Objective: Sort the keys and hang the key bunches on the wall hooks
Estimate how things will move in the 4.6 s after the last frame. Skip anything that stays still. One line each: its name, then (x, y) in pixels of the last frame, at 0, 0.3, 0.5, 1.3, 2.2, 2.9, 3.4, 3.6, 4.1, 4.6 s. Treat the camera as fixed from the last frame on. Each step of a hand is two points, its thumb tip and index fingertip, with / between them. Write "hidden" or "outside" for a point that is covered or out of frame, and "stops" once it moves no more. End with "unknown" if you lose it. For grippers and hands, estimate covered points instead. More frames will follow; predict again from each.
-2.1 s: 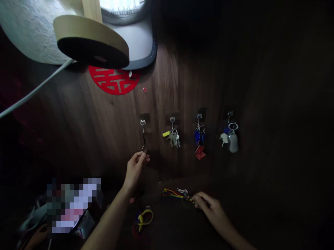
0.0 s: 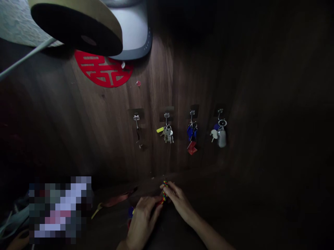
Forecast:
keys on multicolored braided cord: (164, 194) (170, 214) (170, 218) (167, 187) (158, 154) (149, 138) (143, 142) (143, 145) stops
left hand: (161, 206)/(164, 202) (153, 204)/(156, 192) (155, 208)/(157, 192) (153, 200)/(151, 189) (133, 151)/(133, 150) (130, 135)/(131, 134) (138, 152)/(138, 147) (138, 161)/(138, 155) (125, 184)/(126, 177) (119, 197)/(126, 194)
right hand: (164, 188)/(161, 192) (163, 193)/(161, 201) (160, 202)/(162, 215) (171, 186)/(170, 188) (164, 150)/(162, 166) (150, 134)/(146, 141) (148, 156)/(146, 157) (150, 164)/(149, 161) (150, 186)/(150, 182) (152, 194)/(148, 191)

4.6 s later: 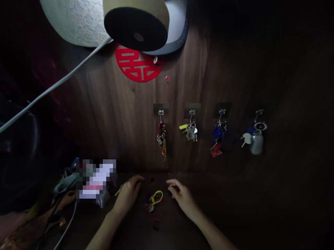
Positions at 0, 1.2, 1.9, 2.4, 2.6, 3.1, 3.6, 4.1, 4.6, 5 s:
key with yellow loop and blue fob: (154, 200) (164, 192) (155, 184) (157, 183) (157, 182) (163, 191) (170, 185) (162, 126) (162, 136) (162, 134)
left hand: (140, 183)/(145, 182) (164, 188)/(168, 193) (154, 182)/(156, 182) (156, 184)/(156, 175) (155, 183)/(156, 174) (164, 189)/(167, 189) (164, 189)/(168, 190) (164, 190)/(168, 193) (165, 192)/(168, 196) (162, 187)/(165, 191)
right hand: (169, 187)/(166, 184) (170, 184)/(165, 180) (166, 193)/(163, 193) (167, 185)/(170, 192) (165, 187)/(168, 195) (166, 189)/(165, 188) (169, 175)/(170, 179) (166, 120)/(166, 124) (167, 143)/(166, 143) (174, 177)/(173, 178)

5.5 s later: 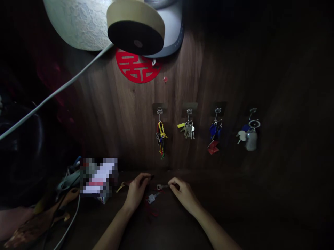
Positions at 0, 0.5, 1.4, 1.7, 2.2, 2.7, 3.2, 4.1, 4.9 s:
silver key on short red string: (162, 187) (161, 187) (162, 187) (162, 186) (166, 185) (166, 184) (162, 186) (165, 156) (159, 125)
left hand: (148, 178)/(151, 177) (154, 190)/(157, 189) (161, 187)/(161, 182) (161, 187)/(160, 184) (166, 188)/(170, 190) (165, 185)/(168, 194) (162, 186)/(165, 194) (161, 189)/(164, 191) (160, 191)/(164, 194)
right hand: (171, 185)/(168, 186) (170, 189)/(166, 190) (162, 190)/(161, 191) (163, 189)/(162, 191) (168, 181)/(168, 185) (172, 176)/(170, 180) (167, 183)/(163, 181) (167, 147)/(163, 148) (161, 119)/(158, 117)

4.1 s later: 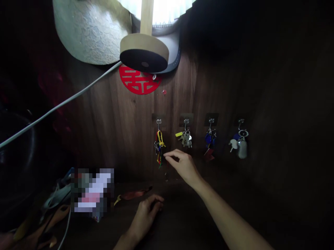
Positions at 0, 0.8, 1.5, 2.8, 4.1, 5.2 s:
silver key on short red string: (165, 166) (159, 134) (160, 146) stops
silver key on long red cord loop: hidden hidden hidden (148, 216) (160, 198) (162, 193)
left hand: (161, 201)/(164, 202) (160, 203)/(164, 206) (160, 202)/(163, 205) (144, 185)/(143, 184) (162, 196)/(161, 197) (152, 190)/(153, 183)
right hand: (167, 157)/(163, 157) (161, 128)/(158, 127) (164, 145)/(161, 138) (160, 214)/(152, 209) (164, 198)/(156, 196) (166, 192)/(161, 198)

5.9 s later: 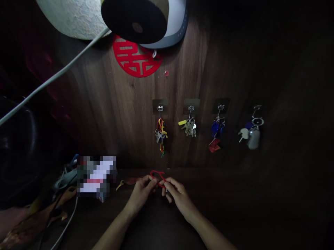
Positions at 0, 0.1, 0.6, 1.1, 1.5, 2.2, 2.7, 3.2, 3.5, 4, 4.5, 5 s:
silver key on long red cord loop: (161, 181) (161, 180) (153, 183) (161, 155) (161, 129) (161, 128) (159, 130) stops
brass key on reddish-brown strap: (130, 181) (130, 181) (130, 181) (130, 181) (130, 181) (130, 181) (130, 181) (130, 181) (130, 181) (140, 179) (146, 185) (158, 186)
left hand: (159, 179)/(157, 185) (157, 177)/(155, 184) (148, 168)/(148, 172) (163, 144)/(163, 147) (164, 116)/(165, 118) (160, 124)/(159, 124) (156, 148)/(157, 146) (142, 164)/(143, 162) (140, 174)/(141, 172) (135, 183)/(139, 179) (139, 186)/(144, 185) (155, 188)/(157, 185)
right hand: (165, 181)/(161, 185) (164, 182)/(160, 185) (159, 191)/(158, 192) (162, 189)/(159, 189) (164, 195)/(158, 195) (164, 197)/(158, 197) (163, 196)/(158, 197) (163, 196)/(158, 199) (162, 196)/(158, 199) (162, 197)/(157, 199) (162, 196)/(157, 199) (166, 187)/(162, 189)

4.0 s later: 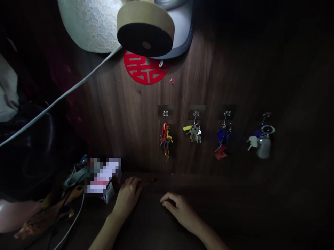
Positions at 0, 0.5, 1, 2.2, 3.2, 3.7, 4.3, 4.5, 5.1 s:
brass key on reddish-brown strap: (144, 182) (149, 189) (162, 190) (168, 189) (161, 183) (156, 183) (156, 174) (160, 171) (176, 129)
left hand: (139, 186)/(142, 183) (142, 189)/(147, 189) (158, 193)/(160, 190) (158, 189)/(158, 181) (161, 186)/(164, 187) (154, 178)/(156, 174) (148, 165)/(148, 162) (153, 163)/(154, 157) (169, 123)/(166, 121)
right hand: (165, 202)/(160, 205) (165, 202)/(160, 204) (170, 193)/(165, 194) (174, 184)/(171, 187) (171, 186)/(165, 182) (158, 208)/(152, 197) (167, 191)/(164, 192) (170, 187)/(168, 188) (169, 186)/(168, 187)

